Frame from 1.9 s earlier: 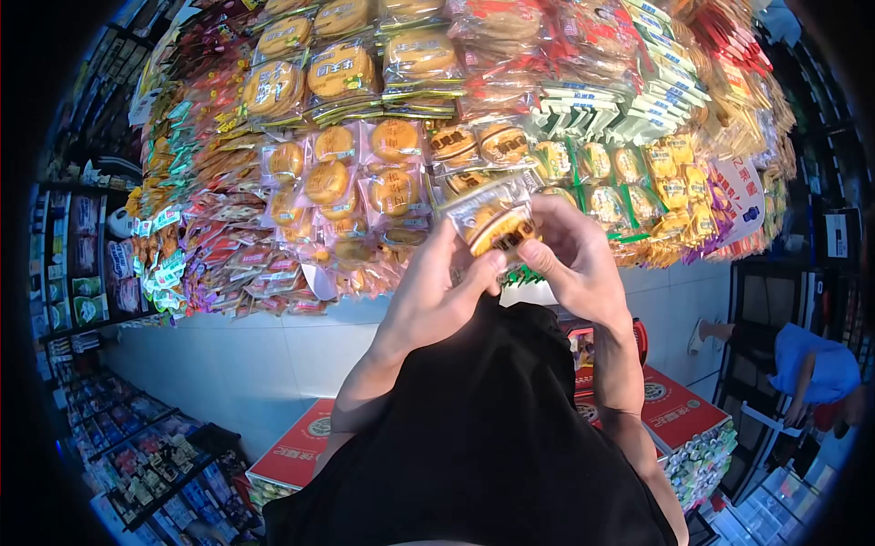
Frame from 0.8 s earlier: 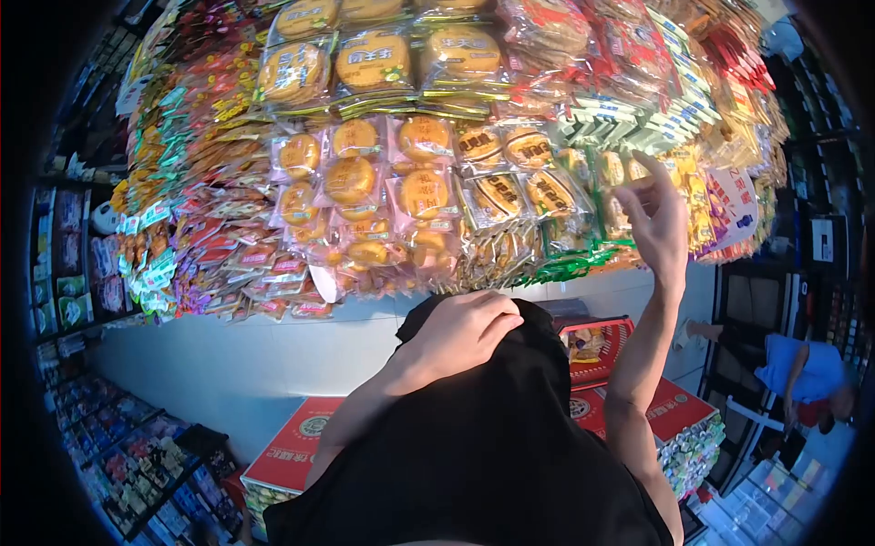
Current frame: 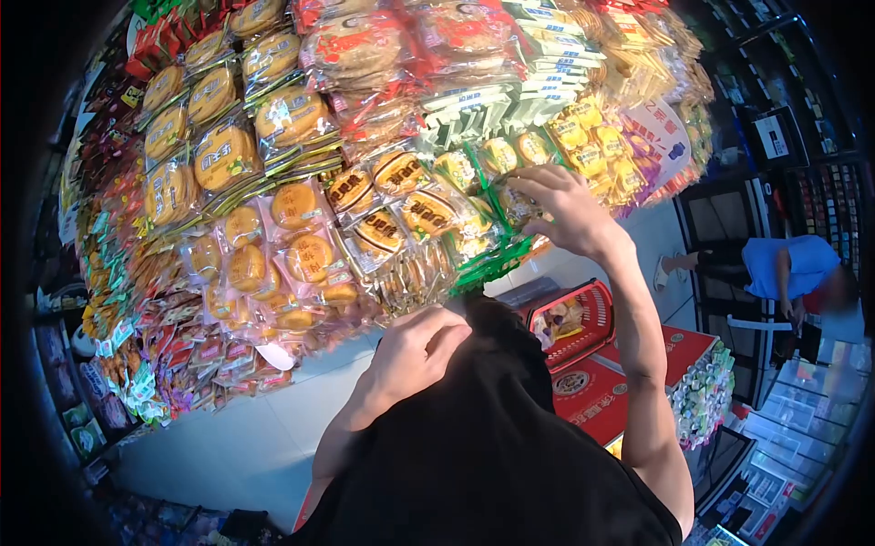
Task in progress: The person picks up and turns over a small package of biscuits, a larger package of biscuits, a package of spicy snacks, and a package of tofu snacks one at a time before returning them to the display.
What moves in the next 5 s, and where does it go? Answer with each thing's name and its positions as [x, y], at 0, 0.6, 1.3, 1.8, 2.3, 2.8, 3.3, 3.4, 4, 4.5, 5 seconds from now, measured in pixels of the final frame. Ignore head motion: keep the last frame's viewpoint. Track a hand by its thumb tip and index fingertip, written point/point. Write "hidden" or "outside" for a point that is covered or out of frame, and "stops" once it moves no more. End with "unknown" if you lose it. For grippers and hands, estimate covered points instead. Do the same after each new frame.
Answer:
small green-edged biscuit pack: [521, 202] [575, 210] [586, 235] [575, 241] [575, 245] [583, 239] [562, 241] [563, 243] [573, 250] [571, 256] [573, 226]
left hand: [467, 328]/[464, 327] [542, 239]/[525, 204] [630, 260]/[557, 195] [580, 258]/[549, 217] [585, 258]/[560, 235] [591, 242]/[562, 229] [557, 229]/[548, 235] [549, 234]/[543, 240] [558, 239]/[551, 242] [557, 243]/[549, 244] [564, 244]/[521, 209]
right hand: [529, 226]/[515, 181] [583, 234]/[574, 175] [596, 264]/[597, 203] [610, 263]/[590, 192] [597, 242]/[596, 223] [593, 222]/[598, 213] [580, 250]/[580, 237] [585, 260]/[580, 248] [596, 267]/[590, 263] [591, 262]/[587, 271] [583, 247]/[597, 250]

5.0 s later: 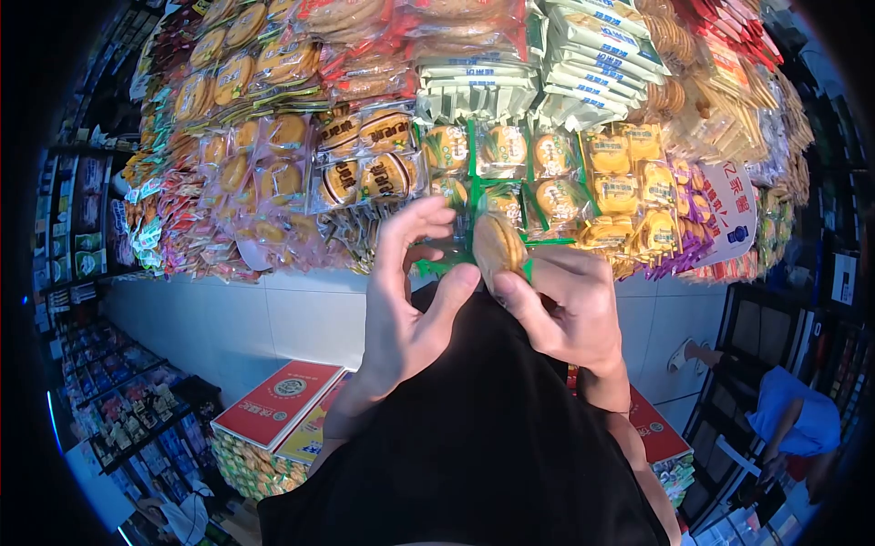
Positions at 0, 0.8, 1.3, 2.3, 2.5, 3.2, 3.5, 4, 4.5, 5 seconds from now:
small clear biscuit pack with brown label: [387, 175] [387, 175] [387, 175] [412, 216] [411, 256] [443, 239] [432, 232] [426, 227] [431, 249] [422, 229]
small green-edged biscuit pack: [500, 250] [489, 278] [496, 210] hidden hidden [476, 192] stops
left hand: [473, 265]/[440, 204] [465, 255]/[472, 246] [418, 221]/[407, 190] [386, 218]/[382, 183] [409, 238]/[403, 210] [423, 229]/[412, 216] [389, 208]/[384, 206] [385, 210]/[376, 205] [395, 220]/[390, 206] [368, 204]/[374, 201]
right hand: [500, 280]/[526, 293] [488, 326]/[490, 245] [508, 226]/[502, 174] [430, 224]/[438, 198] [439, 256]/[443, 231] [458, 260]/[460, 226] [477, 245]/[482, 219] [471, 222]/[474, 208] [469, 224]/[477, 218] [453, 263]/[479, 265]

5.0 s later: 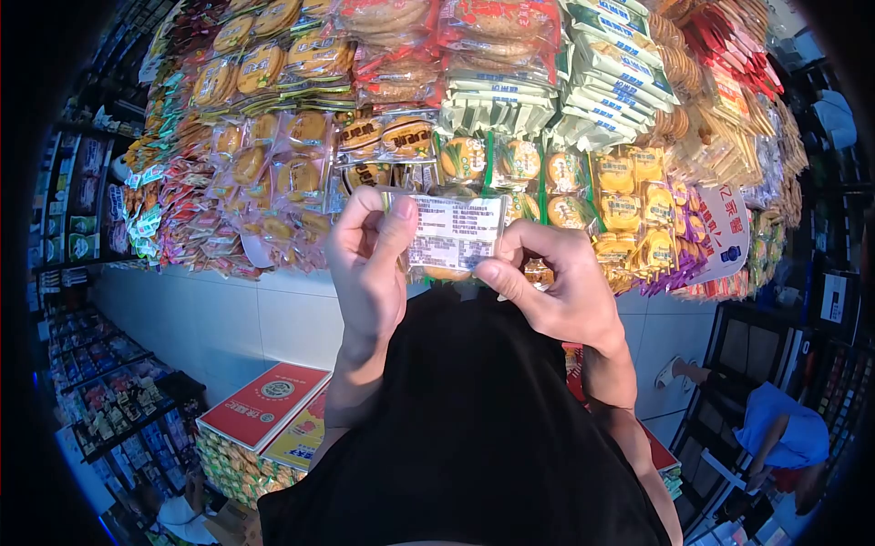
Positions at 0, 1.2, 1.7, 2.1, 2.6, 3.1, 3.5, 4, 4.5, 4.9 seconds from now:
small clear biscuit pack with brown label: [454, 233] [468, 255] [468, 254] [472, 262] [471, 253] [422, 214] [409, 213] [393, 176] [390, 185] [406, 180]
left hand: [404, 205]/[407, 203] [429, 243]/[475, 252] [418, 232]/[434, 254] [423, 233]/[423, 262] [414, 232]/[429, 264] [396, 217]/[410, 261] [368, 215]/[388, 258] [350, 202]/[370, 219] [371, 236]/[383, 269] [522, 339]/[531, 329]
right hand: [482, 267]/[504, 271] [491, 248]/[495, 242] [498, 241]/[500, 245] [499, 272]/[535, 288] [496, 262]/[537, 276] [429, 251]/[434, 174] [421, 246]/[406, 193] [412, 201]/[399, 164] [414, 222]/[395, 170] [551, 230]/[522, 183]

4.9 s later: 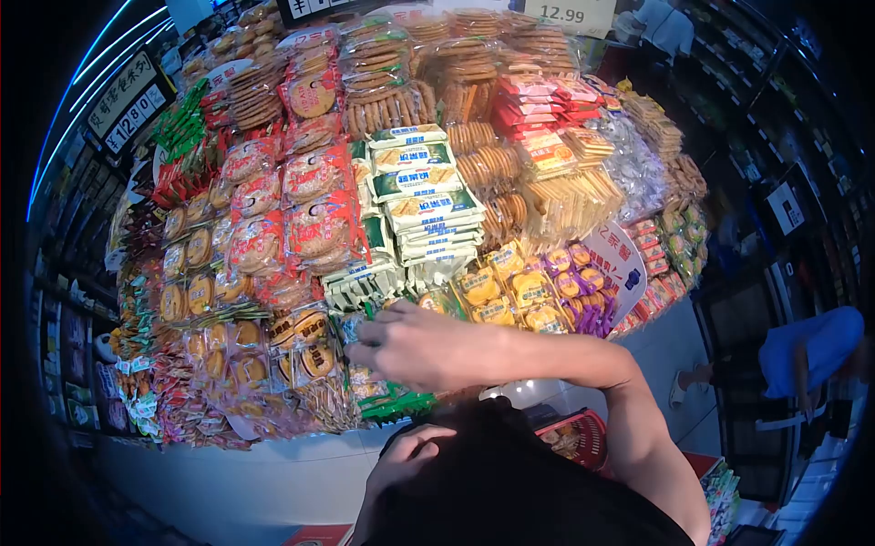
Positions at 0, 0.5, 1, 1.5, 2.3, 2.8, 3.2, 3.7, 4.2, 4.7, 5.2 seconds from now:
large red-edged round biscuit pack: [310, 94] [310, 94] [310, 94] [310, 94] [297, 97] [287, 97] [176, 219] [292, 409] [271, 431] [266, 424] [282, 403]
left hand: [440, 445]/[453, 435] [462, 440]/[477, 423] [461, 438]/[472, 421] [447, 438]/[459, 423] [407, 452]/[417, 433] [387, 451]/[395, 425] [349, 437]/[346, 413] [295, 419]/[294, 391] [275, 440]/[272, 416] [269, 433]/[266, 410] [281, 413]/[279, 390]
right hand: [390, 371]/[360, 349] [455, 50]/[443, 26] [424, 48]/[415, 18] [341, 65]/[347, 46] [299, 105]/[299, 93] [289, 92]/[289, 73] [187, 208]/[189, 178] [218, 166]/[218, 159] [307, 105]/[308, 100] [311, 80]/[306, 84] [263, 145]/[269, 135]

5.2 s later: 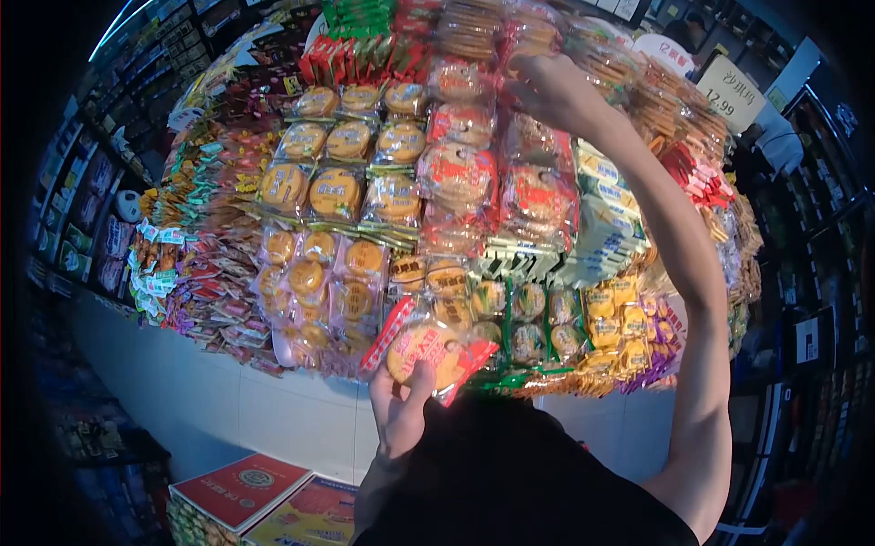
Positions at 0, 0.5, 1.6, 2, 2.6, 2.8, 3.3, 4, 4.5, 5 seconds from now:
large red-edged round biscuit pack: [427, 355] [487, 341] [514, 358] [517, 359] [532, 363] [535, 354] [543, 385] [540, 380] [602, 392] [618, 407]
left hand: [426, 366]/[421, 338] [447, 338]/[471, 315] [487, 324]/[506, 346] [486, 324]/[509, 338] [522, 342]/[504, 301] [540, 383]/[529, 306] [552, 436]/[553, 339] [563, 398]/[533, 355] [586, 393]/[581, 358] [587, 386]/[584, 368]
right hand: [513, 85]/[518, 79] [520, 362]/[520, 365] [540, 381]/[525, 404] [548, 380]/[533, 408] [566, 379]/[552, 409] [554, 380]/[545, 400] [549, 412]/[554, 425] [532, 453]/[568, 352] [595, 434]/[617, 362] [621, 446]/[637, 377]

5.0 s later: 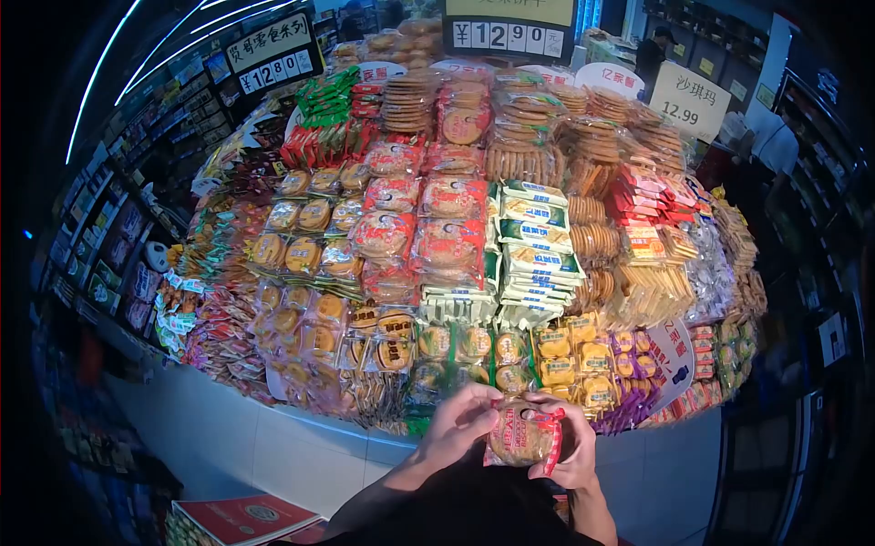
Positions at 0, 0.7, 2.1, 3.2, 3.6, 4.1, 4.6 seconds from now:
large red-edged round biscuit pack: [524, 435] [511, 417] [438, 71] [443, 78] [443, 88] hidden hidden
left hand: [498, 415]/[500, 399] [506, 459]/[489, 374] [383, 443]/[378, 429] [411, 508]/[413, 510] [427, 533]/[429, 534] [393, 533]/[395, 533] [319, 506]/[323, 507]
right hand: [525, 476]/[545, 406] [521, 462]/[524, 383] [452, 90]/[428, 49] [458, 82]/[448, 59] [476, 105]/[458, 95] [382, 130]/[370, 128] [253, 171]/[253, 168]

